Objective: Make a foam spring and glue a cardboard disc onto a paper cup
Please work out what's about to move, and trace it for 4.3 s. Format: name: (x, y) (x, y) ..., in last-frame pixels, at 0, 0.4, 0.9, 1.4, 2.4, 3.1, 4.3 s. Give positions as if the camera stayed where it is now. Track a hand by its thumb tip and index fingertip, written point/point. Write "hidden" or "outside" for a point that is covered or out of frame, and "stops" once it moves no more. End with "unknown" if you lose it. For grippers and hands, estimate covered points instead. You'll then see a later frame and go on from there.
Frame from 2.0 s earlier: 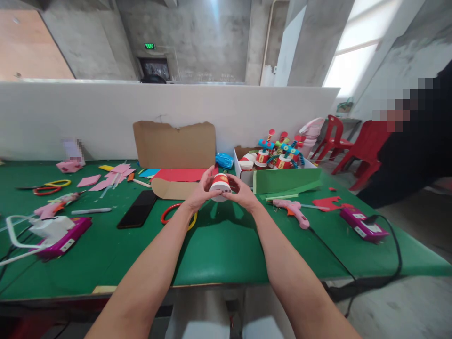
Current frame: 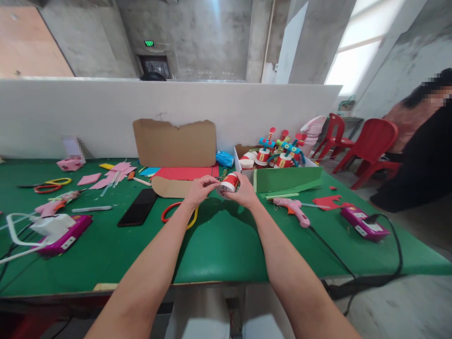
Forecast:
red and white paper cup with disc: (230, 184) (228, 184) (228, 185) (229, 183) (229, 183) (225, 188) (221, 183)
left hand: (220, 184)/(220, 185) (219, 184)/(216, 186) (217, 180)/(214, 186) (220, 183)/(220, 183) (215, 177)/(215, 181) (227, 198)/(224, 172) (222, 191)/(219, 177)
right hand: (222, 192)/(230, 172) (221, 193)/(228, 175) (221, 194)/(227, 175) (222, 192)/(229, 175) (227, 182)/(227, 181) (228, 178)/(218, 187) (234, 179)/(228, 178)

